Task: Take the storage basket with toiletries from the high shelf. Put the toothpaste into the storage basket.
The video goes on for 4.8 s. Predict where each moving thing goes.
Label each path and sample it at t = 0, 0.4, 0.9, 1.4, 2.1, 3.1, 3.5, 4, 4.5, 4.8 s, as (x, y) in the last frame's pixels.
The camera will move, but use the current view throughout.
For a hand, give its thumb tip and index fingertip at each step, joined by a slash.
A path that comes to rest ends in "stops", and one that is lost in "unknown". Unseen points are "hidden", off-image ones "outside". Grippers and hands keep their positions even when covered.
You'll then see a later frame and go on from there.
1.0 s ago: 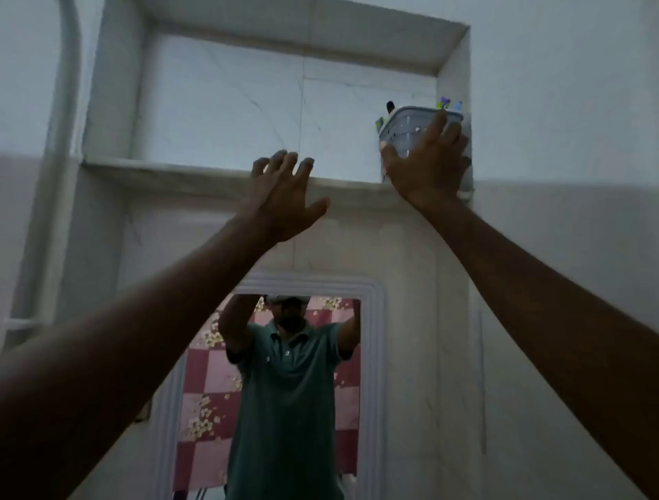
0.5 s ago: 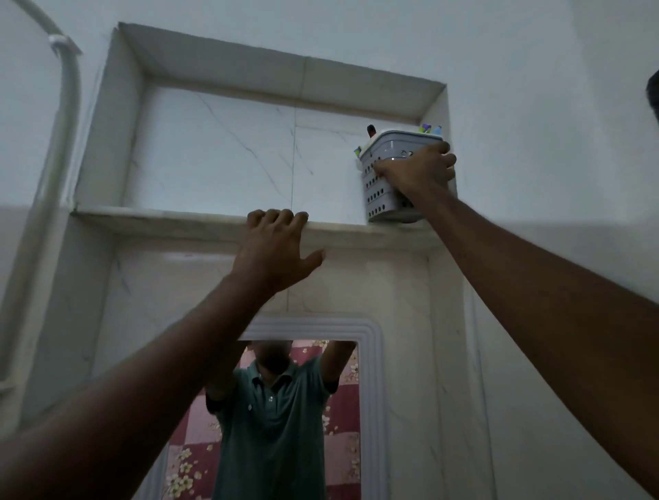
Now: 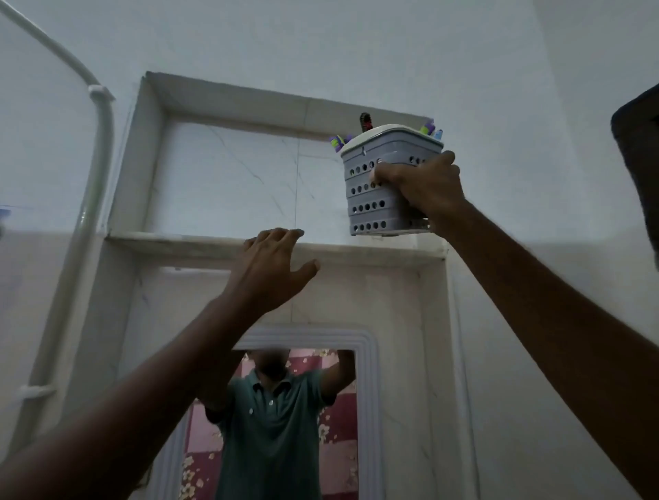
gray perforated storage basket: (391, 181) (402, 372) outside outside outside outside outside outside outside outside
left hand: (317, 260)/(301, 230) (301, 427)/(289, 379) outside outside outside outside outside outside outside outside
right hand: (370, 170)/(426, 159) (384, 379)/(432, 332) outside outside outside outside outside outside outside outside

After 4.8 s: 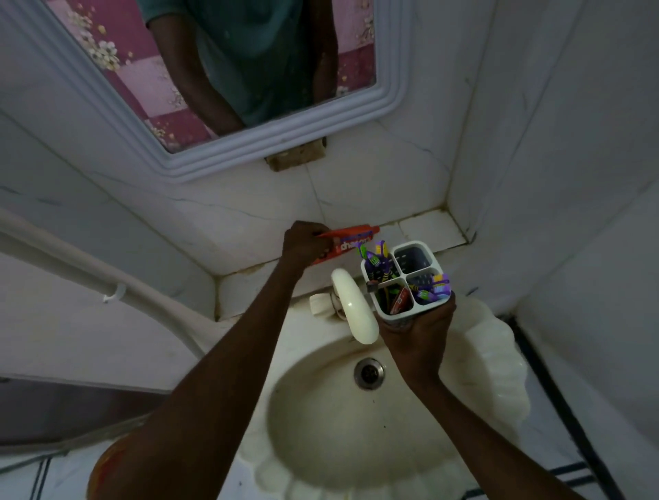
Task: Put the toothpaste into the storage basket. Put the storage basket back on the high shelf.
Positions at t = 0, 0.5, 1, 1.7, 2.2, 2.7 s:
gray perforated storage basket: (406, 285) (408, 285) (418, 269) outside hidden hidden
red toothpaste tube with white cap: (399, 301) (400, 301) (413, 283) hidden hidden hidden
orange-red toothpaste tube with purple label: (345, 241) (416, 253) (422, 238) hidden hidden hidden
left hand: (336, 238)/(332, 237) (407, 239)/(411, 231) (380, 206)/(379, 192) unknown
right hand: (371, 315)/(435, 287) (371, 316)/(436, 286) (382, 300)/(452, 266) outside unknown

